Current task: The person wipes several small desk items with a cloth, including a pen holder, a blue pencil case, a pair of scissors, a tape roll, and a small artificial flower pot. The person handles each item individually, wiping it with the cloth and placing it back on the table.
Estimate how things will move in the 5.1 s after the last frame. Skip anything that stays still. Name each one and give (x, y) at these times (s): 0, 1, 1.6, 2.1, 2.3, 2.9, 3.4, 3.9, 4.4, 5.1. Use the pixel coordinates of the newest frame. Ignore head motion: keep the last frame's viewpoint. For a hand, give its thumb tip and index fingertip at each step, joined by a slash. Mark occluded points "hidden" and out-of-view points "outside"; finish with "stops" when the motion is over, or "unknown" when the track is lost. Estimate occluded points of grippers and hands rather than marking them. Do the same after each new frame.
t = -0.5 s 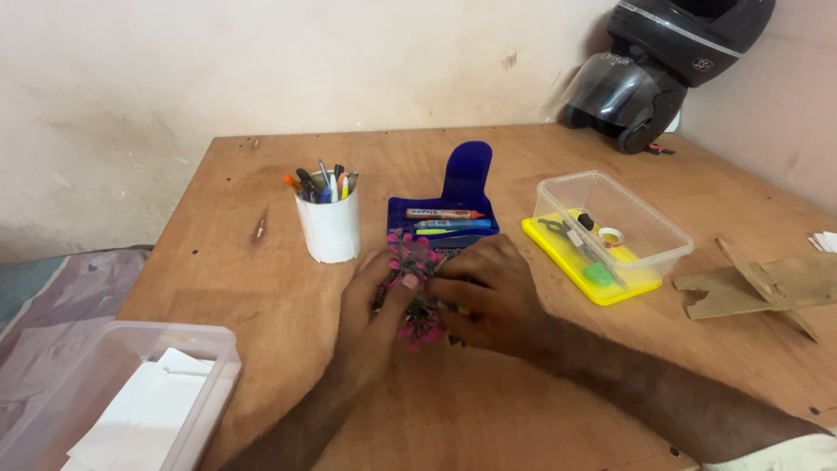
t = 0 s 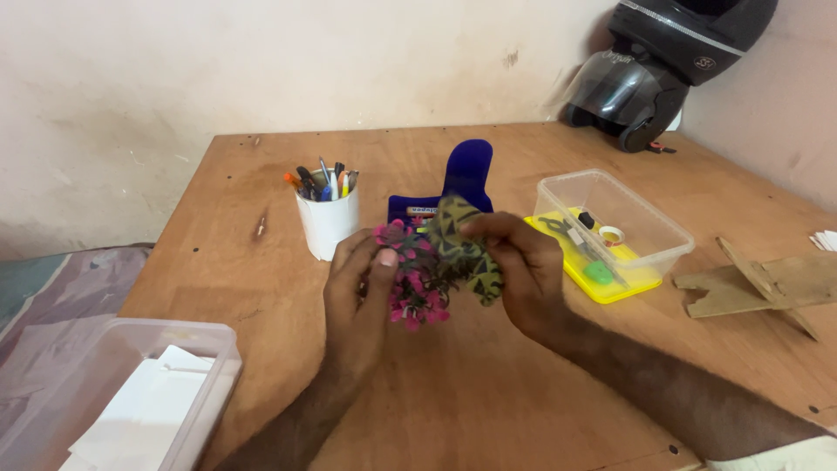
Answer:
olive and black patterned cloth: (466, 251) (465, 274) (448, 255) (443, 263) (431, 261) (461, 339) (438, 250) (464, 331) (426, 255) (460, 258)
left hand: (391, 255)/(391, 234) (402, 264)/(391, 249) (405, 265)/(396, 251) (405, 265)/(396, 250) (403, 264)/(396, 250) (412, 277)/(401, 248) (414, 284)/(404, 255) (409, 285)/(400, 265) (410, 284)/(401, 257) (371, 272)/(373, 248)
right hand: (493, 243)/(474, 229) (440, 276)/(442, 256) (441, 286)/(429, 282) (451, 293)/(433, 285) (454, 290)/(442, 283) (446, 293)/(434, 283) (457, 275)/(438, 265) (448, 282)/(445, 278) (441, 294)/(424, 278) (464, 281)/(462, 275)

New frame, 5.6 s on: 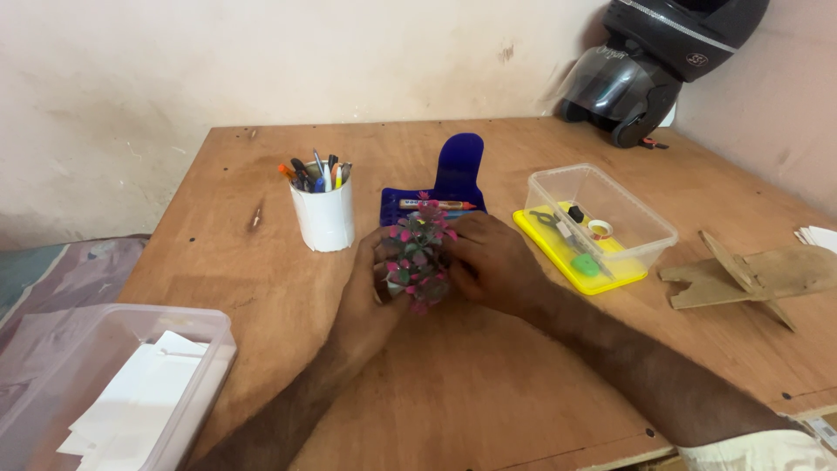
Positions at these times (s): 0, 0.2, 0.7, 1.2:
olive and black patterned cloth: (473, 248) (480, 249) (464, 290) (463, 292)
left hand: (409, 292)/(394, 227) (419, 294)/(400, 233) (386, 280)/(366, 215) (411, 300)/(417, 280)
right hand: (454, 264)/(442, 245) (462, 242)/(455, 221) (449, 259)/(441, 250) (447, 261)/(440, 254)

